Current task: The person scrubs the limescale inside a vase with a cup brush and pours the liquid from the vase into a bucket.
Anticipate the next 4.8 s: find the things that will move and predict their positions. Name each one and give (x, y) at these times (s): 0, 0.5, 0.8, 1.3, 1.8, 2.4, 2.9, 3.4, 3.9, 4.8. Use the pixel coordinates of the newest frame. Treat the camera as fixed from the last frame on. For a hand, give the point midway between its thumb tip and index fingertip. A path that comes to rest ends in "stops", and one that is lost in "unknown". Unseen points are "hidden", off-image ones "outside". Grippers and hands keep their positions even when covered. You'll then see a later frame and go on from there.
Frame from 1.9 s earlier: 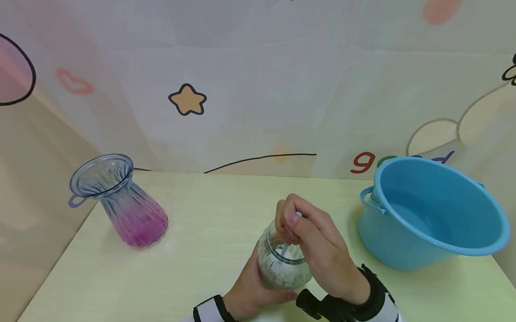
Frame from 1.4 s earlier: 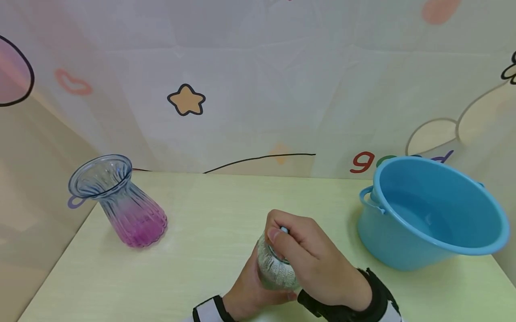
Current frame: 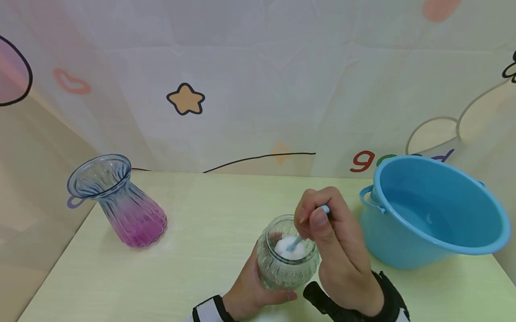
cup brush with blue handle and white sponge head: (299, 239) (293, 241) (292, 241) (288, 247) (287, 248) (295, 245) (306, 243) (298, 245) (286, 249) (284, 238)
right hand: (305, 212) (288, 210) (285, 213) (280, 217) (278, 216) (295, 207) (319, 202) (300, 206) (282, 216) (275, 221)

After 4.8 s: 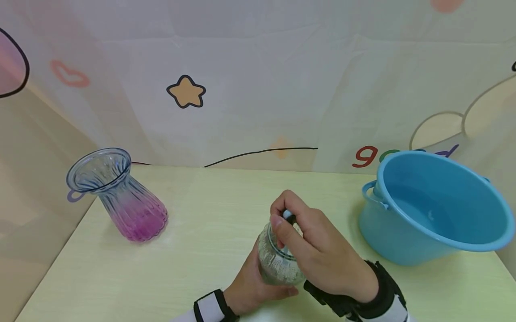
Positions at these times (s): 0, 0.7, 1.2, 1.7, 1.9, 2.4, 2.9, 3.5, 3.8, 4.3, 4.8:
cup brush with blue handle and white sponge head: (287, 234) (295, 238) (312, 232) (294, 238) (290, 244) (289, 237) (292, 242) (323, 234) (323, 234) (301, 242) (290, 245)
right hand: (277, 218) (300, 203) (336, 193) (302, 200) (290, 208) (280, 217) (289, 211) (366, 197) (368, 200) (312, 206) (286, 211)

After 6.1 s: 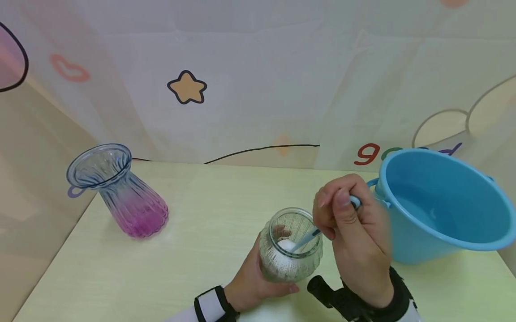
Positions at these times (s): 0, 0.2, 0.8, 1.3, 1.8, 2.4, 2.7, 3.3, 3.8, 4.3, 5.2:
cup brush with blue handle and white sponge head: (311, 235) (325, 231) (308, 237) (298, 241) (295, 235) (304, 246) (314, 244) (308, 243) (303, 245) (297, 237) (313, 241)
right hand: (328, 195) (355, 192) (318, 196) (293, 204) (282, 219) (297, 214) (312, 208) (300, 207) (292, 212) (283, 217) (342, 213)

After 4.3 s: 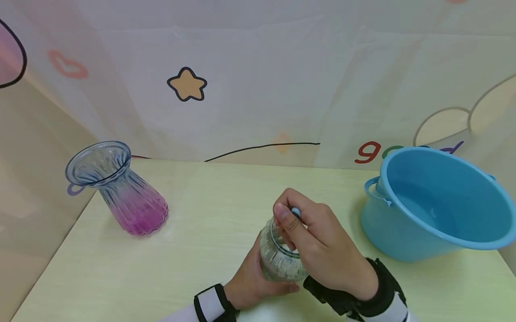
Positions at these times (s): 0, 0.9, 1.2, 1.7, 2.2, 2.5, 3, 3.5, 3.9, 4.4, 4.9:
cup brush with blue handle and white sponge head: (292, 235) (308, 239) (309, 238) (296, 244) (283, 253) (279, 255) (283, 254) (294, 246) (288, 247) (286, 250) (296, 242)
right hand: (279, 215) (337, 211) (354, 220) (321, 224) (285, 232) (280, 235) (283, 236) (292, 226) (288, 225) (284, 228) (308, 223)

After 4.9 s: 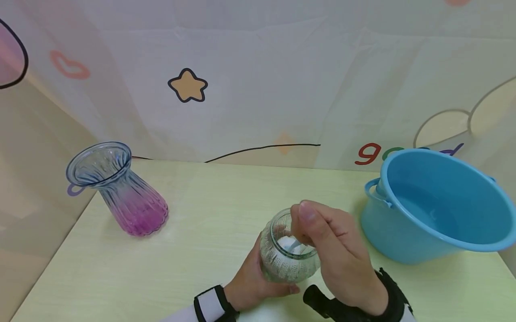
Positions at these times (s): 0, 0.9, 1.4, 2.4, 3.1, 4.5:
right hand: (309, 224) (315, 220) (289, 224) (316, 229) (316, 228) (281, 227)

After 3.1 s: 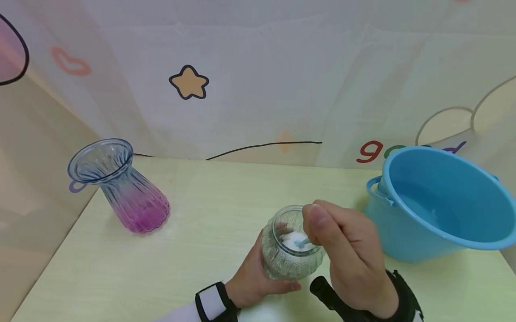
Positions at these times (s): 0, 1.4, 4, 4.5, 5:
cup brush with blue handle and white sponge head: (305, 241) (292, 238) hidden hidden (400, 234)
right hand: (317, 225) (282, 224) unknown

